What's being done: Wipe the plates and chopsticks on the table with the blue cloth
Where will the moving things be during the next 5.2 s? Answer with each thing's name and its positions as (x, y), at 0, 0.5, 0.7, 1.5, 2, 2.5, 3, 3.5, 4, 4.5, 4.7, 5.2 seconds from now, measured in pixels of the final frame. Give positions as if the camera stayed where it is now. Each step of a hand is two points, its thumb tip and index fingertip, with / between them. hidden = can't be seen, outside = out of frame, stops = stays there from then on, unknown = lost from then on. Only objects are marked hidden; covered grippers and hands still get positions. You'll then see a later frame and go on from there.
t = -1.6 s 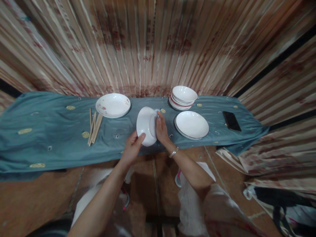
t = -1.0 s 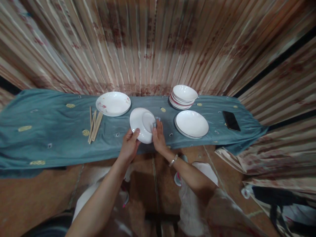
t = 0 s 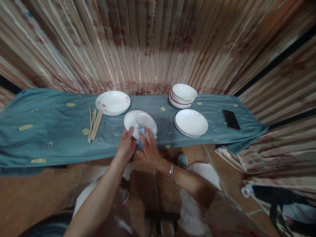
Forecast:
white dark-rimmed plate: (140, 125) (144, 123) (146, 122) (150, 125) (151, 124) (147, 124) (142, 125) (141, 125) (142, 124) stops
blue cloth: (142, 136) (140, 132) (143, 128) (153, 106) (159, 109) (157, 116) (155, 118) (153, 123) (145, 128) (147, 118) (149, 117) (154, 123)
left hand: (135, 126)/(134, 124) (140, 128)/(140, 126) (143, 129)/(144, 125) (150, 135)/(152, 131) (149, 135)/(151, 131) (146, 131)/(146, 126) (139, 127)/(138, 123) (137, 126)/(136, 122) (139, 127)/(138, 122) (144, 129)/(143, 121) stops
right hand: (136, 152)/(141, 133) (136, 151)/(139, 130) (137, 147)/(141, 125) (154, 118)/(151, 104) (164, 111)/(157, 106) (160, 116)/(157, 113) (156, 121)/(154, 117) (152, 130)/(152, 121) (144, 138)/(143, 123) (146, 126)/(146, 112) (149, 124)/(149, 112) (152, 132)/(153, 120)

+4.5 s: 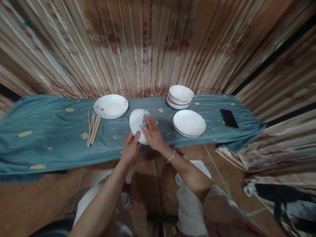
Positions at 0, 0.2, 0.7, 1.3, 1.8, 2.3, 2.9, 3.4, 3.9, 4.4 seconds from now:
white dark-rimmed plate: (142, 126) (141, 126) (142, 126) (150, 122) (148, 127) (149, 128) (149, 130) (150, 129) stops
blue cloth: (145, 120) (147, 119) (152, 125) (155, 136) (157, 146) (157, 144) (158, 157) (156, 128) (150, 120) (140, 129)
left hand: (142, 131)/(141, 124) (142, 131)/(141, 124) (142, 130)/(142, 124) (150, 136)/(153, 132) (151, 142)/(156, 137) unknown
right hand: (144, 128)/(143, 115) (147, 126)/(147, 114) (150, 134)/(151, 121) (151, 138)/(151, 124) (153, 135)/(151, 134) (157, 131)/(153, 136) (155, 150)/(156, 152) (154, 135)/(155, 128) (149, 128)/(147, 120) (144, 137)/(136, 133)

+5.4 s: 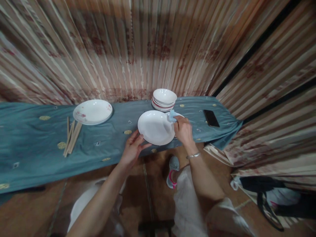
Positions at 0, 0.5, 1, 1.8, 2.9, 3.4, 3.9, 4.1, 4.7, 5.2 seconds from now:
white dark-rimmed plate: (157, 128) (172, 121) (177, 124) (174, 123) stops
blue cloth: (172, 117) (189, 134) (195, 133) (196, 128) (120, 137) (117, 127) (116, 130) (115, 131) (134, 139) (135, 134)
white floral plate: (93, 111) (93, 111) (93, 111) (93, 111) (93, 111) (93, 113) (94, 117) (95, 119) (116, 129) (125, 135)
left hand: (145, 135)/(144, 129) (161, 126)/(160, 123) (167, 128)/(167, 131) (166, 130)/(163, 135) (107, 131)/(101, 128) (100, 130)/(96, 128) (95, 129)/(95, 128) (95, 129)/(96, 129) (111, 140)/(110, 139) (117, 142)/(116, 142)
right hand: (177, 123)/(173, 117) (189, 122)/(194, 132) (195, 125)/(195, 131) (195, 120)/(197, 126) (116, 127)/(118, 131) (108, 119)/(113, 118) unknown

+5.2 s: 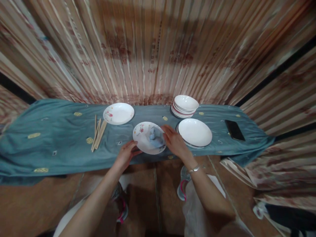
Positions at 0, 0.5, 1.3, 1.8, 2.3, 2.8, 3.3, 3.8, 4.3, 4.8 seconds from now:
blue cloth: (156, 138) (156, 137) (141, 139) (141, 126) (150, 122) (159, 128) (159, 138) (153, 142) (146, 135) (153, 130)
white floral plate: (150, 138) (150, 137) (152, 135) (155, 134) stops
left hand: (139, 143)/(138, 143) (139, 140)/(140, 139) (140, 137)/(137, 130) (143, 137)/(140, 131) (146, 137)/(141, 129) stops
right hand: (164, 135)/(159, 129) (163, 145)/(154, 139) (148, 148)/(137, 140) (144, 140)/(138, 126) (152, 134)/(148, 121) (159, 138)/(156, 130) (162, 144)/(158, 141) (161, 150)/(151, 146) (152, 144)/(143, 137) (156, 137)/(150, 129)

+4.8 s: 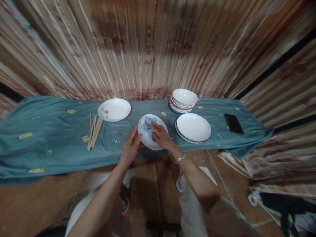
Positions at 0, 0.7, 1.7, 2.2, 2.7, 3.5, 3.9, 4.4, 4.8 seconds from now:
blue cloth: (150, 126) (156, 140) (143, 126) (154, 121) (161, 132) (154, 147) (147, 143) (142, 129) (141, 125)
right hand: (153, 133)/(147, 126) (160, 145)/(153, 144) (146, 133)/(139, 126) (157, 130)/(152, 123) (165, 138)/(160, 135) (156, 152)/(150, 148) (147, 149)/(144, 143) (141, 135)/(139, 123) (145, 129)/(137, 120)

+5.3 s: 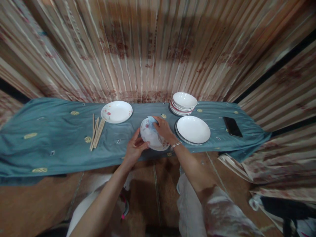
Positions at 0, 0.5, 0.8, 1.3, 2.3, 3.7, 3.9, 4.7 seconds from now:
blue cloth: (152, 122) (161, 133) (165, 141) (153, 144) (158, 135) (163, 130) (168, 116) (143, 112)
white floral plate: (155, 134) (155, 134) (155, 134) (156, 134) (155, 134) (152, 136) (145, 129) (142, 127)
left hand: (150, 142)/(141, 128) (151, 142)/(140, 128) (151, 142)/(141, 128) (151, 143)/(142, 128) (149, 142)/(139, 129) (151, 142)/(149, 142) (137, 130)/(136, 134) (132, 126)/(136, 126)
right hand: (155, 123)/(152, 117) (163, 133)/(165, 129) (164, 140)/(167, 141) (155, 145)/(152, 142) (156, 140)/(154, 135) (164, 135)/(159, 129) (167, 122)/(163, 113) (145, 123)/(143, 112)

